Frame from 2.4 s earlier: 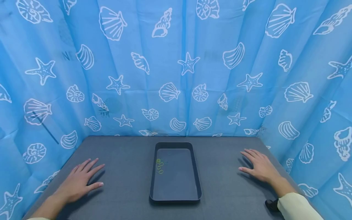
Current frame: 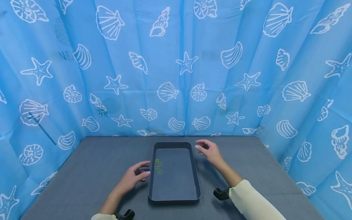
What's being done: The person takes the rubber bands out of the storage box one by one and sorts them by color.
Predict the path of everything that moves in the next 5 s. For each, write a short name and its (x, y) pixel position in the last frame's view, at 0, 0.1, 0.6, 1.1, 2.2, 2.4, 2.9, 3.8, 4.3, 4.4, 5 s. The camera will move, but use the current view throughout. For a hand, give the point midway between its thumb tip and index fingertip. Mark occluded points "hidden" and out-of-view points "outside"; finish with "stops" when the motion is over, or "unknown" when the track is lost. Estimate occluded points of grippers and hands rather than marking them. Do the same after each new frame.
green rubber band: (166, 163) (166, 163) (166, 163) (166, 163) (166, 163) (165, 162) (165, 162) (165, 161) (173, 149) (175, 147) (194, 146)
right hand: (199, 145) (197, 145) (188, 144) (180, 147) (168, 158) (168, 160) (168, 162) (170, 159) (177, 148) (180, 146) (198, 145)

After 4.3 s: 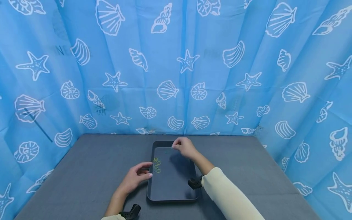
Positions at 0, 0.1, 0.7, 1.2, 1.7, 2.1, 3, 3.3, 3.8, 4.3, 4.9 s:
green rubber band: (172, 148) (175, 147) (193, 145) (199, 151) (200, 154) (200, 155) (201, 154) hidden hidden hidden hidden
right hand: (177, 147) (180, 145) (198, 145) (204, 150) (205, 153) (204, 154) (200, 143) (194, 139) (185, 139) (177, 144) (173, 150)

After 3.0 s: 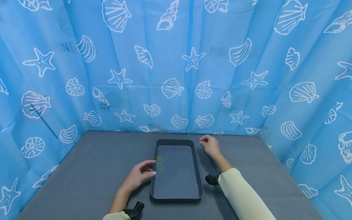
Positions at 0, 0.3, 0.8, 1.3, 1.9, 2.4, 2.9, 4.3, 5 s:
right hand: (204, 142) (198, 138) (189, 138) (181, 143) (177, 148) (174, 149) (174, 152) (175, 155) (180, 150)

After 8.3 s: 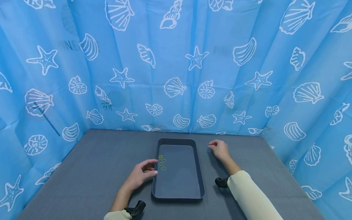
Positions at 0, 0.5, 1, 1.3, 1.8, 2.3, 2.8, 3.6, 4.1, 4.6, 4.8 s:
right hand: (213, 146) (203, 140) (189, 139) (183, 141) (176, 147) (171, 152) (168, 155) (167, 158) (167, 158) (169, 156) (171, 153)

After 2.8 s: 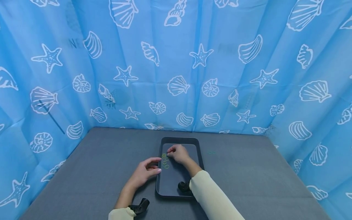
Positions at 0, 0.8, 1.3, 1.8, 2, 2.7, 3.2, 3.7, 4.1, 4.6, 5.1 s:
green rubber band: (167, 156) (167, 157) (167, 157) (168, 155) (171, 153) (181, 142) (192, 142) (202, 148) (207, 153) (210, 156) (211, 156)
right hand: (171, 154) (170, 157) (171, 157) (172, 155) (175, 152) (185, 140) (196, 140) (206, 147) (211, 152) (214, 155) (215, 155)

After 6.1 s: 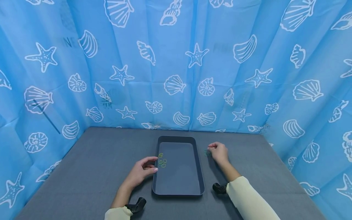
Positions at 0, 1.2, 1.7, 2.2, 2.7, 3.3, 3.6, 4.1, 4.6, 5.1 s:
yellow rubber band: (164, 161) (164, 161) (164, 161) (164, 161) (164, 161) (164, 161) (164, 161) (164, 161) (169, 154) (180, 149)
right hand: (212, 148) (185, 140) (174, 149) (168, 156) (167, 159) (168, 161) (168, 161) (168, 160) (173, 153) (184, 148)

